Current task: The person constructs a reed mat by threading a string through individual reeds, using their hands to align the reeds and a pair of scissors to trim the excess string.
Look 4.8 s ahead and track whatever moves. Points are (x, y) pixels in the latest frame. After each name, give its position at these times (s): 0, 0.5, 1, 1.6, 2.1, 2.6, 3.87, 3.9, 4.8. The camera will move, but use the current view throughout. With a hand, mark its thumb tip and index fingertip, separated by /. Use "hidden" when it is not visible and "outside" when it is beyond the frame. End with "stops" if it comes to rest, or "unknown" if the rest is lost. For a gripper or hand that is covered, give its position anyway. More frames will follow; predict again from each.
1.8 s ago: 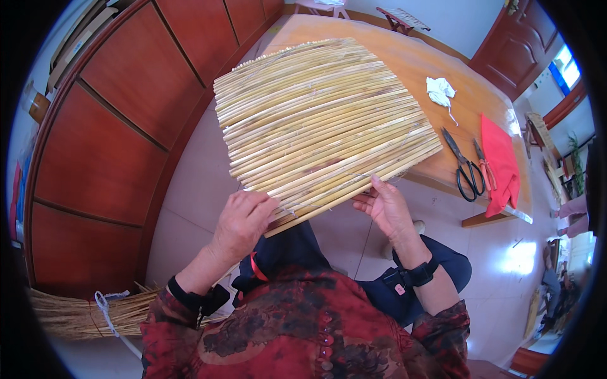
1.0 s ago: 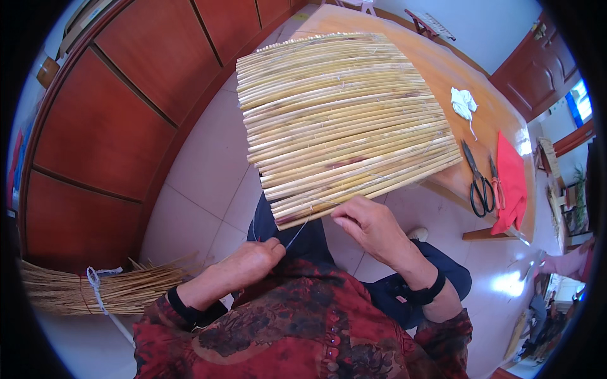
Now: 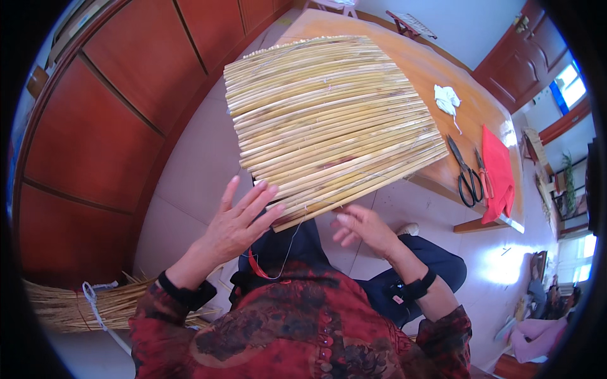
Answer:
reed mat: (332, 123) (377, 83) (423, 48) (426, 46) (431, 21) (437, 37) (415, 56) (412, 57) (371, 84)
thin white string with needle: (287, 254) (287, 254) (246, 115) (260, 112) (260, 79) (297, 85) (381, 153) (387, 159) (400, 250)
left hand: (265, 225)/(281, 207) (301, 149)/(309, 131) (330, 79)/(320, 39) (330, 71)/(325, 37) (348, 26)/outside (357, 64)/(361, 28) (334, 118)/(358, 82) (330, 117)/(352, 83) (335, 157)/(343, 144)
right hand: (338, 219)/(333, 224) (374, 167)/(360, 141) (358, 95)/(333, 91) (362, 76)/(348, 84) (349, 44)/(342, 45) (360, 99)/(366, 99) (489, 195)/(470, 208) (505, 211)/(483, 224) (514, 288)/(515, 284)

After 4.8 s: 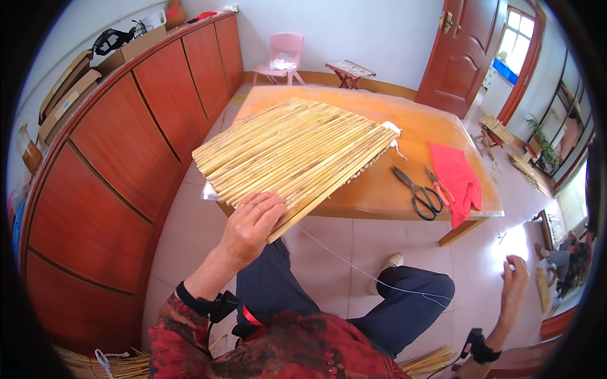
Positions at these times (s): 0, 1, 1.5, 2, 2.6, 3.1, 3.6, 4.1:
reed mat: (292, 153) (264, 178) stops
thin white string with needle: (379, 280) (307, 262) (306, 257) (318, 260) (313, 261) (309, 259) (320, 262) (324, 261)
left hand: (279, 219)/(281, 207) (266, 262)/(267, 255) (272, 261)/(272, 254) (269, 259)/(271, 251) (269, 259)/(271, 251) (273, 258)/(273, 249) (276, 258)/(276, 249) (278, 259)/(278, 249)
right hand: (505, 268)/(505, 265) (291, 241)/(291, 238) (283, 237)/(284, 230) (285, 241)/(287, 238) (288, 243)/(285, 239) (292, 234)/(291, 229) (294, 239)/(295, 235) (291, 241)/(301, 239)

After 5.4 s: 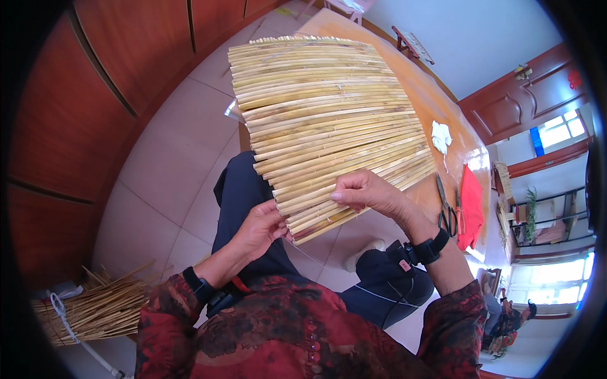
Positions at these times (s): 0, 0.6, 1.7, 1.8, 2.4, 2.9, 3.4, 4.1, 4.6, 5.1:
thin white string with needle: (327, 268) (373, 287) (354, 267) (374, 285) (371, 206) (394, 204) (393, 208) (380, 197) (381, 195) (402, 205)
left hand: (286, 210)/(296, 208) (314, 220)/(318, 211) (316, 220)/(316, 201) stops
right hand: (332, 196)/(344, 207) (314, 217)/(324, 226) (335, 238)/(325, 246) (342, 215)/(332, 225) (407, 187)/(406, 186) (339, 213)/(339, 210) (327, 209)/(332, 210) (418, 179)/(411, 184) (425, 180)/(425, 169) (342, 207)/(345, 206)

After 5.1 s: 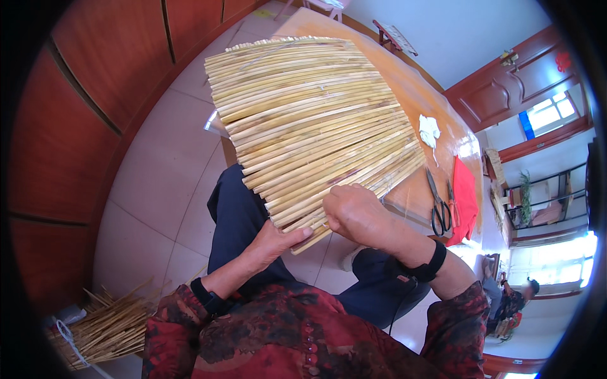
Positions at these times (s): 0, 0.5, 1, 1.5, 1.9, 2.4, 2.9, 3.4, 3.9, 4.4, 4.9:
reed mat: (313, 131) (310, 130) (314, 130) (319, 132) (329, 135) (346, 129) (369, 123) (402, 32) (419, 65) (422, 91) (416, 81)
thin white string with needle: (394, 207) (394, 206) (401, 185) (449, 230) (415, 282) (439, 298) (402, 228) (363, 243) (375, 262) (376, 265) (408, 167)
left hand: (311, 230)/(310, 210) (313, 231)/(310, 205) (309, 231)/(309, 209) (300, 225)/(298, 207) (287, 268)/(283, 266) (314, 208)/(330, 186) (319, 192)/(339, 166) (273, 215)/(302, 106) (285, 231)/(337, 153) (297, 230)/(354, 169) unknown
right hand: (333, 212)/(336, 211) (321, 220)/(326, 220) (505, 141)/(493, 138) unknown

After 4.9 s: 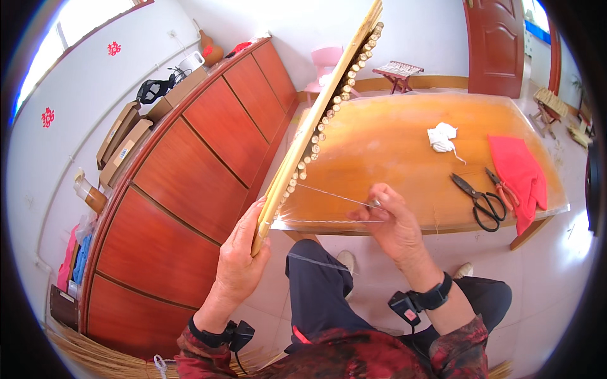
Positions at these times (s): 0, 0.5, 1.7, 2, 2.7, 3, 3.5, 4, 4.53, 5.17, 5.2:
reed mat: (322, 136) (319, 132) (325, 211) (316, 210) (315, 209) (319, 206) (333, 198) (319, 204) stops
thin white string with needle: (334, 196) (412, 216) (394, 291) (388, 290) (401, 292) (403, 286) (390, 283) (383, 285) (387, 237) (466, 189) (426, 242)
right hand: (380, 194)/(373, 191) (529, 225)/(517, 233) (376, 265)/(375, 258) (369, 262)/(368, 257) (367, 266)/(375, 262) (377, 266)/(382, 266) (360, 251)/(368, 260) (357, 250)/(356, 249) (369, 228)/(367, 234) (461, 161)/(447, 161) (453, 185)/(442, 183)

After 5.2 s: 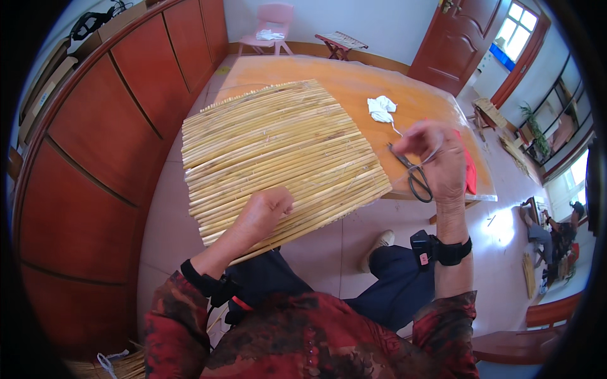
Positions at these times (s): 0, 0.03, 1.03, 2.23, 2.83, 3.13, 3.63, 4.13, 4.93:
reed mat: (280, 166) (280, 166) (283, 165) (287, 169) (287, 169) (287, 169) (288, 162) (272, 83) (291, 100)
thin white string with needle: (425, 159) (372, 205) (178, 195) (245, 234) (160, 299) (242, 272) (313, 230) (270, 162) (300, 157)
right hand: (428, 133)/(414, 130) (412, 154)/(400, 149) (282, 219)/(274, 217) (230, 191)/(230, 199) (349, 205)/(344, 208) (342, 233)/(337, 233) (327, 209)/(316, 205) (307, 145)/(290, 138) (318, 137)/(319, 142)

